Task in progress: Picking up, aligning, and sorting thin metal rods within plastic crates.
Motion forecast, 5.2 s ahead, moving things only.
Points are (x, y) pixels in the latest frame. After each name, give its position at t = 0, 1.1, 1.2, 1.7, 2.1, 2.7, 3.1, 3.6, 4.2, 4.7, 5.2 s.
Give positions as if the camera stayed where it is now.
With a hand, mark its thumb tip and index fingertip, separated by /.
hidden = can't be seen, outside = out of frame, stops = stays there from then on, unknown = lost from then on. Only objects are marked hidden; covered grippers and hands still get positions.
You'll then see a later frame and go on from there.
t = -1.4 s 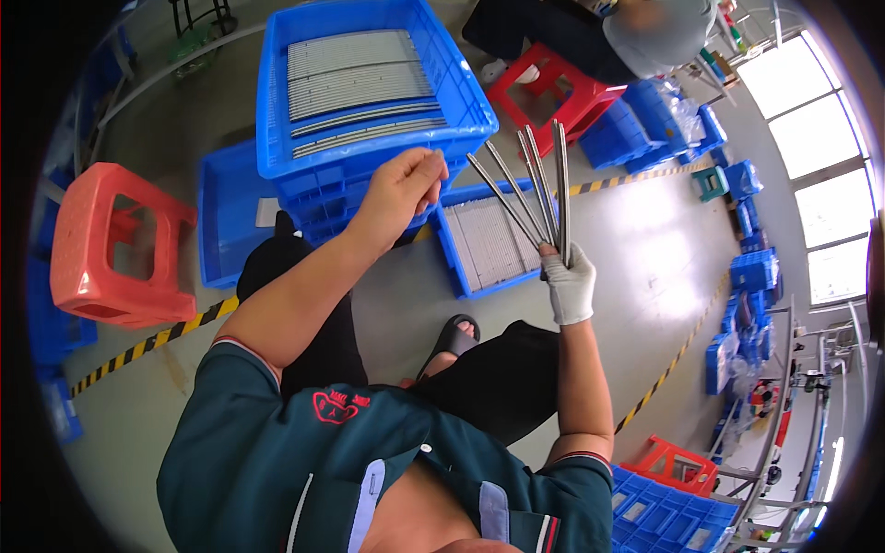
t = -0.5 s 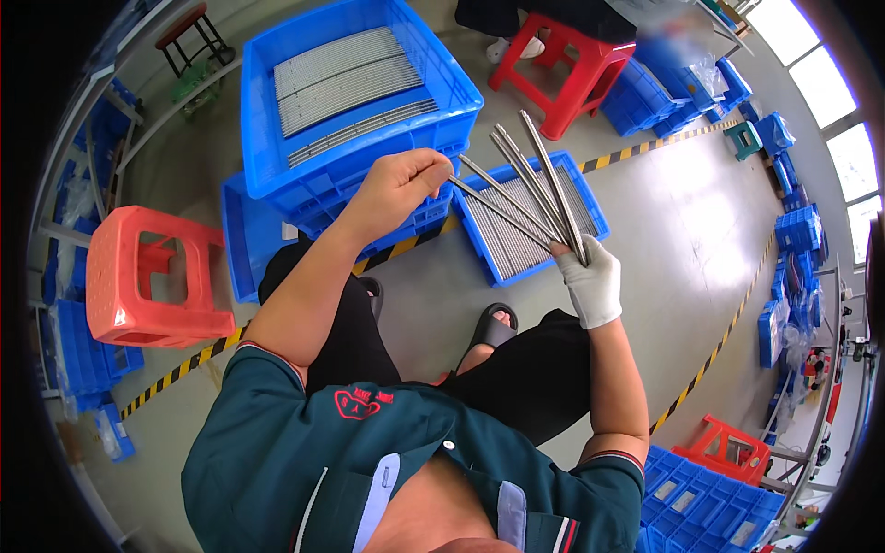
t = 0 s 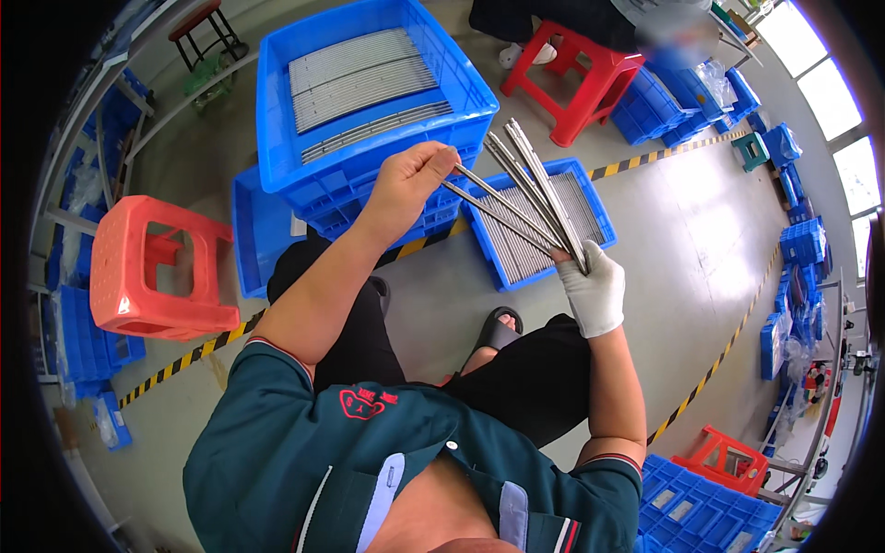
first bundle of thin metal rods: (526, 198) (510, 214) (509, 215) (509, 217) (518, 214) (510, 225) (518, 227) (516, 237) (502, 242) (498, 236) (486, 242)
left hand: (452, 150)/(460, 165) (453, 157)/(458, 174) (452, 159)/(458, 174) (454, 167)/(459, 173) (466, 150)/(469, 166) (477, 160)/(470, 176) (476, 149)/(473, 170) (482, 158)/(483, 178) (473, 173)/(469, 190) (466, 151)/(463, 172) (440, 125)/(442, 147)
right hand: (555, 251)/(571, 257) (532, 270)/(533, 272) (532, 271)/(532, 273) (528, 273)/(530, 278) (544, 273)/(544, 277) (537, 278)/(540, 278) (548, 278)/(540, 284) (550, 293)/(537, 300) (539, 297)/(527, 311) (537, 282)/(529, 301) (531, 286)/(521, 294)

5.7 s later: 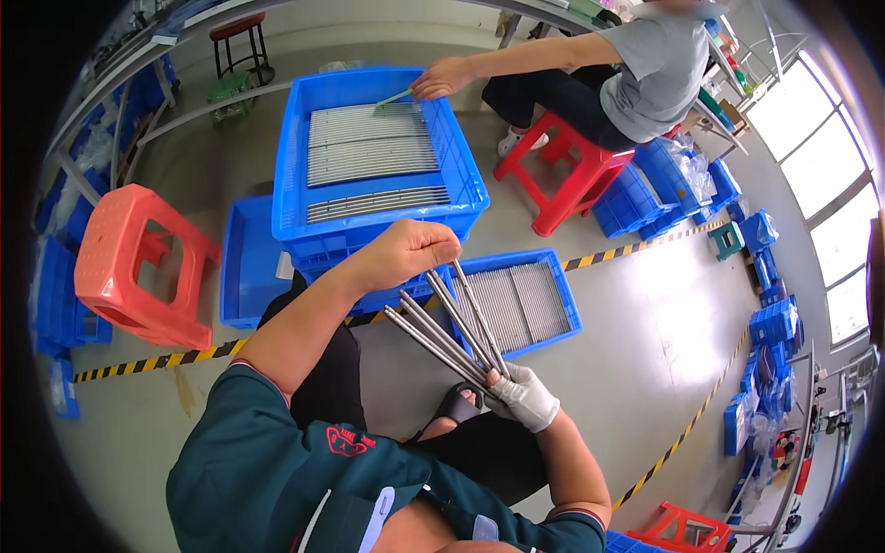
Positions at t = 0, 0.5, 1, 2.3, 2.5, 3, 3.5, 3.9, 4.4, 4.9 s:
first bundle of thin metal rods: (456, 325) (509, 302) (517, 307) (643, 347) (647, 347) (647, 373) (526, 329) (411, 363) (421, 327) (521, 274)
light green paper slip: (394, 102) (409, 106) hidden hidden hidden (468, 269) (468, 269) hidden hidden hidden
left hand: (460, 251)/(451, 265) (411, 123)/(400, 122) (404, 118)/(391, 117) (486, 278)/(479, 270) (488, 264)/(476, 266) (546, 328)/(567, 341) (468, 318)/(482, 335) (401, 251)/(384, 265) (434, 240)/(430, 248) (398, 214)/(404, 241)
right hand: (488, 369)/(482, 384) (529, 353)/(505, 359) (525, 359)/(512, 365) (613, 394)/(585, 392) (609, 391)/(587, 386) (583, 344)/(581, 351) (550, 296)/(570, 283) (456, 389)/(430, 405) (427, 376)/(428, 389) (524, 321)/(524, 332)

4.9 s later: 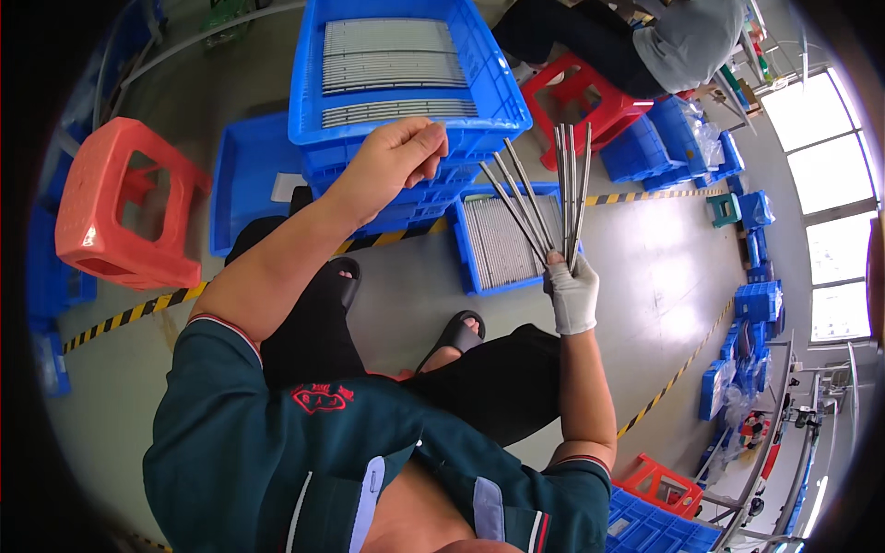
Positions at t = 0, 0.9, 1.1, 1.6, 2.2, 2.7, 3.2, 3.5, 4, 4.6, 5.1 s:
first bundle of thin metal rods: (548, 203) (533, 200) (534, 196) (524, 203) (512, 206) (505, 210) (497, 218) (499, 223) (488, 223) (475, 232) (466, 235)
left hand: (438, 124)/(441, 155) (468, 152)/(469, 172) (470, 150)/(463, 171) (467, 146)/(464, 158) (469, 146)/(462, 166) (475, 125)/(466, 151) (470, 133)/(462, 154) (461, 114)/(455, 135) (468, 149)/(456, 161) (478, 140)/(465, 161) (461, 123)/(446, 143)
right hand: (548, 251)/(546, 262) (540, 257)/(542, 261) (543, 253)/(549, 258) (540, 250)/(556, 268) (535, 254)/(549, 269) (523, 261)/(518, 277) (520, 268)/(511, 278) (522, 278)/(511, 287) (511, 274)/(502, 281) (506, 281)/(500, 294) (501, 284)/(496, 295)

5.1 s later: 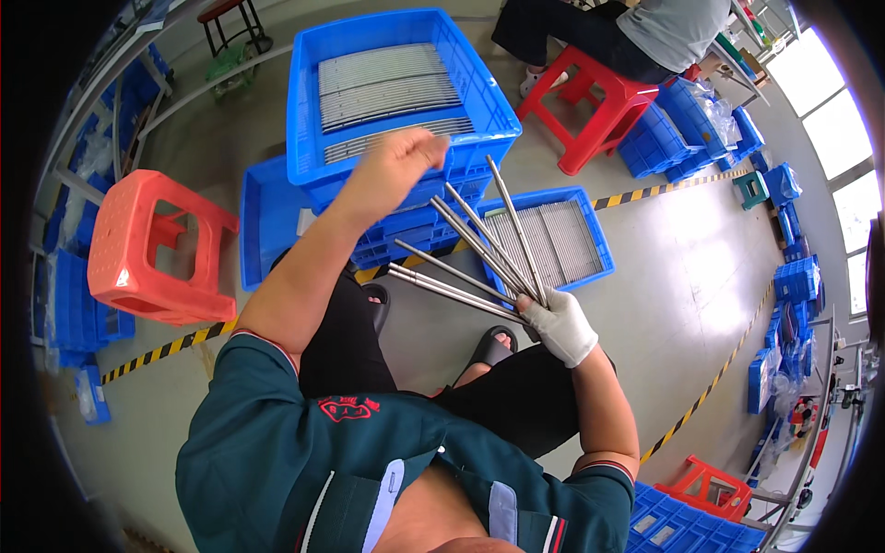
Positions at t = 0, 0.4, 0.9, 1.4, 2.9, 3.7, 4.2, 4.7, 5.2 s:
first bundle of thin metal rods: (477, 252) (461, 270) (466, 284) (504, 251) (556, 239) (543, 240) (543, 240) hidden hidden
left hand: (448, 143)/(439, 164) (467, 162)/(460, 182) (439, 131)/(447, 152) (480, 162)/(495, 184) (483, 212)/(479, 232) (481, 220)/(480, 240) (443, 221)/(441, 247) (485, 338)/(468, 338) (495, 325)/(478, 330)
right hand: (516, 297)/(513, 309) (504, 311)/(503, 315) (511, 326)/(504, 333) (520, 304)/(536, 291) (534, 244)/(557, 237) (539, 251)/(539, 253) (540, 256)/(547, 256) (515, 228)/(519, 221) (473, 109)/(453, 92)

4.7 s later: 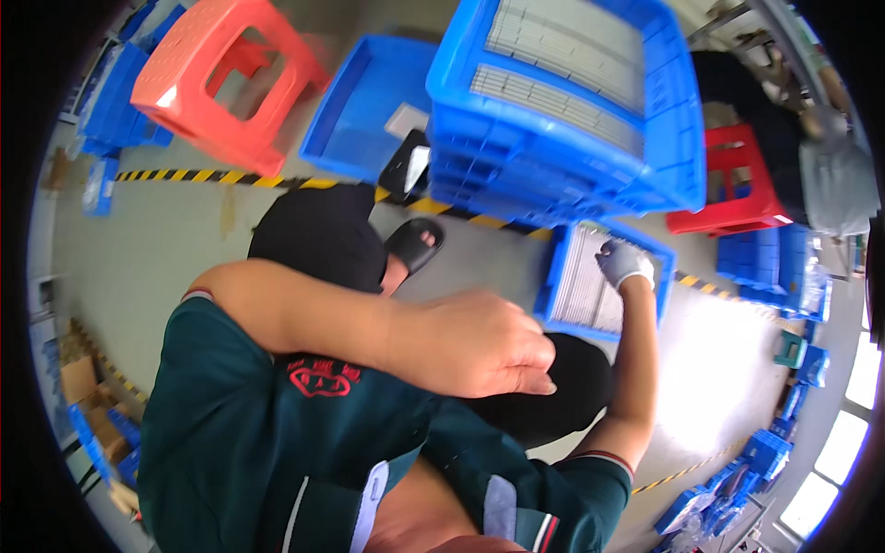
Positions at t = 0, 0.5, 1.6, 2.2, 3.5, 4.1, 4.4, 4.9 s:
second bundle of thin metal rods: (556, 108) (556, 108) (593, 106) (640, 104) (716, 172) (655, 283) (633, 279) (628, 272)
left hand: (539, 394)/(520, 377) (562, 399)/(537, 381) (457, 350)/(471, 337) (427, 182)/(419, 174) (307, 118)/(330, 120) (564, 205)/(565, 241) (580, 212)/(580, 237) (572, 165)/(572, 181)
right hand: (601, 256)/(607, 250) (653, 135)/(644, 102) (659, 132)/(672, 123) (736, 131)/(749, 126) (735, 242)/(734, 253) (644, 337)/(635, 345) (628, 343)/(631, 343) (628, 338)/(628, 337)

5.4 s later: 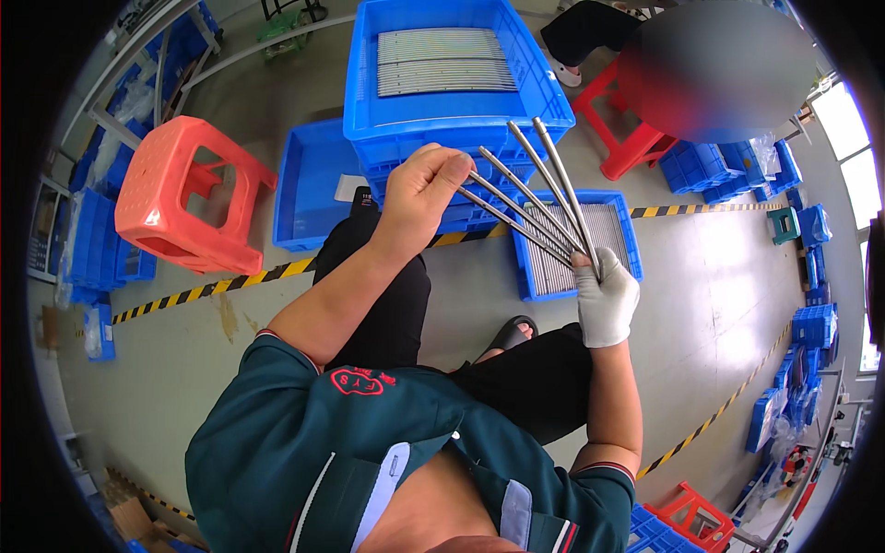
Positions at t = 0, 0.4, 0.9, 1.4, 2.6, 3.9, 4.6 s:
second bundle of thin metal rods: (539, 205) (533, 213) (523, 218) (504, 226) (486, 240) (561, 282) (483, 279)
left hand: (467, 160)/(471, 171) (449, 148)/(457, 160) (464, 154)/(465, 169) (465, 147)/(465, 162) (463, 144)/(467, 167) (499, 260)/(503, 285) (524, 189)/(509, 181)
right hand: (575, 255)/(586, 262) (571, 261)/(586, 270) (566, 261)/(581, 276) (551, 270)/(557, 282) (530, 283)/(534, 300) (662, 217)/(647, 215) (490, 330)/(478, 346)

